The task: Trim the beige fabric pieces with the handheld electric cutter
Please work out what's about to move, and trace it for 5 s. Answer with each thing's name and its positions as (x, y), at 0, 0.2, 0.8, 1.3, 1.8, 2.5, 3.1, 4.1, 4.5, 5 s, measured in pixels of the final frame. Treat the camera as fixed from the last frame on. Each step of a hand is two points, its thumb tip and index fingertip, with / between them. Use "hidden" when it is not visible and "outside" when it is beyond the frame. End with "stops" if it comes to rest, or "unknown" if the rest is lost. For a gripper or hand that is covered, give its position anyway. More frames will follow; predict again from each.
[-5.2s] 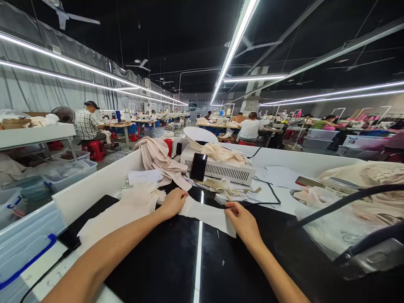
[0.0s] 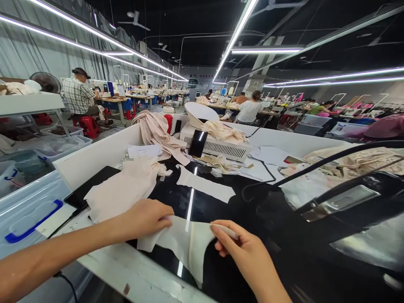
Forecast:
beige fabric piece with seam: (186, 240) (187, 235) (186, 235) (185, 234) (179, 233) (179, 232) stops
black handheld electric cutter: (341, 210) (341, 210) (341, 210) hidden hidden (303, 270) (295, 263) (296, 265) (293, 262) (293, 261)
left hand: (167, 221)/(165, 226) (173, 211)/(178, 217) (192, 255)/(199, 247) (196, 262)/(202, 254) (209, 285)/(202, 282) (211, 280)/(200, 286) (210, 273)/(203, 278) (206, 269)/(206, 277) stops
right hand: (209, 222)/(207, 232) (206, 215)/(201, 219) (223, 236)/(212, 224) unknown

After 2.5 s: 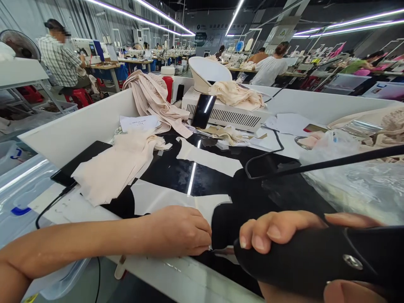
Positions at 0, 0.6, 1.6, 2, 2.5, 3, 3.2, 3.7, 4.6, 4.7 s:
black handheld electric cutter: (338, 261) (325, 252) (321, 251) (319, 249) (320, 248) (324, 244) (321, 242) (318, 240) (322, 240) (334, 243)
left hand: (210, 246)/(199, 250) (210, 240)/(202, 243) (205, 237)/(205, 242) (204, 237)/(206, 242) (202, 236)/(205, 242) stops
right hand: (334, 259)/(300, 208) (310, 255)/(301, 210) (320, 254)/(311, 210) (316, 253)/(314, 213) (312, 243)/(315, 214) (297, 231)/(312, 205) (293, 233)/(306, 206) (283, 225)/(305, 206) (285, 226)/(306, 204) (290, 225)/(315, 205)

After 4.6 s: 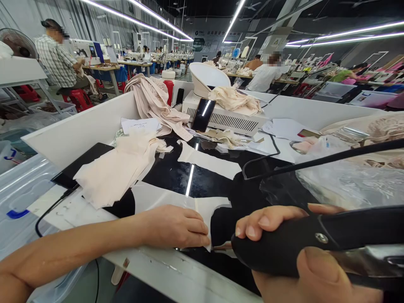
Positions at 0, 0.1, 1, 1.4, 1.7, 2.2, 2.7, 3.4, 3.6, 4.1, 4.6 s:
beige fabric piece with seam: (181, 204) (181, 204) (171, 222) (172, 222) (171, 222) (171, 222) (172, 222) (181, 231) (182, 232) (183, 235) (185, 236)
black handheld electric cutter: (324, 242) (334, 244) (396, 215) outside (403, 214) (403, 213) outside outside outside (388, 225) (367, 214)
left hand: (203, 239)/(206, 241) (202, 239)/(206, 241) (222, 243)/(220, 238) (214, 240)/(217, 232) (212, 238)/(213, 231) (212, 239)/(215, 230) (214, 238)/(215, 230) (206, 231)/(205, 231) (203, 228)/(202, 231) (205, 228)/(205, 233) (206, 230)/(208, 235)
right hand: (289, 228)/(307, 207) (294, 227)/(315, 208) (315, 197)/(327, 189) (318, 199)/(328, 189) (317, 199)/(326, 189) (319, 196)/(330, 189) (322, 199)/(333, 194) (323, 208)/(337, 201) (323, 209)/(337, 202) (312, 197)/(338, 192) (294, 192)/(314, 186)

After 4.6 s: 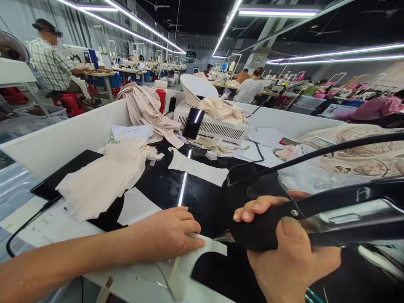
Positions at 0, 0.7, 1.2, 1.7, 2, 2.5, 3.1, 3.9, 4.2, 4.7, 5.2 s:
beige fabric piece with seam: (174, 246) (173, 246) (171, 245) (172, 245) (173, 234) (174, 230) stops
black handheld electric cutter: (326, 219) (338, 223) (338, 232) (355, 244) (357, 256) (360, 276) (355, 279) (322, 225) (310, 215) (308, 240) (297, 232)
left hand: (195, 239)/(197, 244) (197, 240)/(197, 244) (195, 241)/(197, 244) (193, 240)/(198, 243) (179, 237)/(199, 239) (171, 242)/(184, 252) (203, 292)/(200, 250) (204, 297)/(200, 250) (203, 295)/(202, 252) (196, 285)/(195, 252) (194, 291)/(192, 253)
right hand: (268, 199)/(286, 193) (279, 202)/(300, 198) (275, 212)/(290, 202) (287, 216)/(307, 210) (291, 225)/(314, 218) (277, 235)/(308, 230) (277, 240)/(309, 234) (261, 204)/(279, 199) (253, 200)/(271, 195) (248, 209)/(276, 207) (246, 210)/(272, 204)

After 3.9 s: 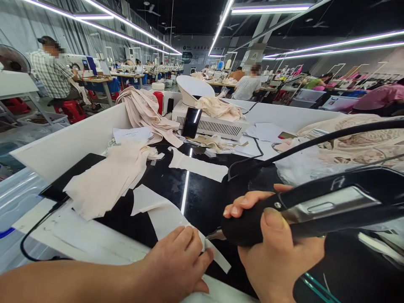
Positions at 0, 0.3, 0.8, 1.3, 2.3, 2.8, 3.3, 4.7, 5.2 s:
beige fabric piece with seam: (179, 229) (179, 228) (178, 228) (178, 227) (178, 226) (180, 223) (175, 222) (171, 222) (172, 219)
black handheld electric cutter: (312, 209) (301, 201) (299, 223) (291, 218) (273, 197) (292, 199) (320, 235) (297, 234) (293, 230)
left hand: (211, 291)/(204, 246) (209, 289)/(207, 248) (202, 280)/(200, 248) (200, 285)/(197, 249) (201, 286)/(198, 250) (167, 223)/(182, 226) (159, 231)/(180, 223) (198, 251)/(199, 252) (197, 252)/(200, 252)
right hand: (256, 193)/(274, 189) (248, 189)/(266, 186) (243, 198)/(271, 196) (242, 200)/(268, 194) (226, 184)/(250, 181) (250, 184)/(268, 178) (274, 218)/(286, 202) (261, 220)/(277, 203) (259, 216)/(273, 200)

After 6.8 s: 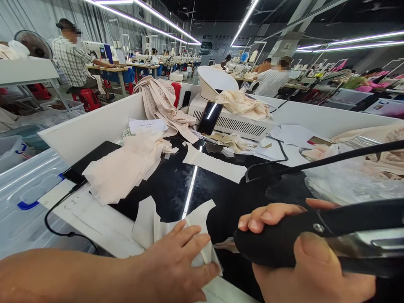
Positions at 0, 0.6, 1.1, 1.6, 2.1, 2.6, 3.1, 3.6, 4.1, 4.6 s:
beige fabric piece with seam: (180, 235) (183, 237) (184, 237) (184, 236) (186, 253) (183, 252) (182, 251) (185, 254) (187, 254) (188, 254)
black handheld electric cutter: (328, 234) (337, 248) (332, 244) (321, 228) (327, 230) (341, 235) (326, 234) (325, 228) (316, 215) (313, 201)
left hand: (205, 293)/(213, 261) (202, 250)/(200, 241) (201, 262)/(206, 250) (203, 269)/(206, 251) (209, 259)/(204, 240) (196, 224)/(202, 225) (193, 254)/(204, 238) (195, 257)/(207, 240) (195, 259)/(206, 241) (198, 260)/(209, 242)
right hand: (278, 210)/(303, 202) (289, 227)/(309, 213) (291, 223)/(309, 207) (276, 205)/(297, 196) (277, 209)/(296, 198) (283, 207)/(302, 203) (274, 207)/(302, 204) (284, 209)/(301, 196) (268, 198)/(294, 189) (271, 181)/(295, 181)

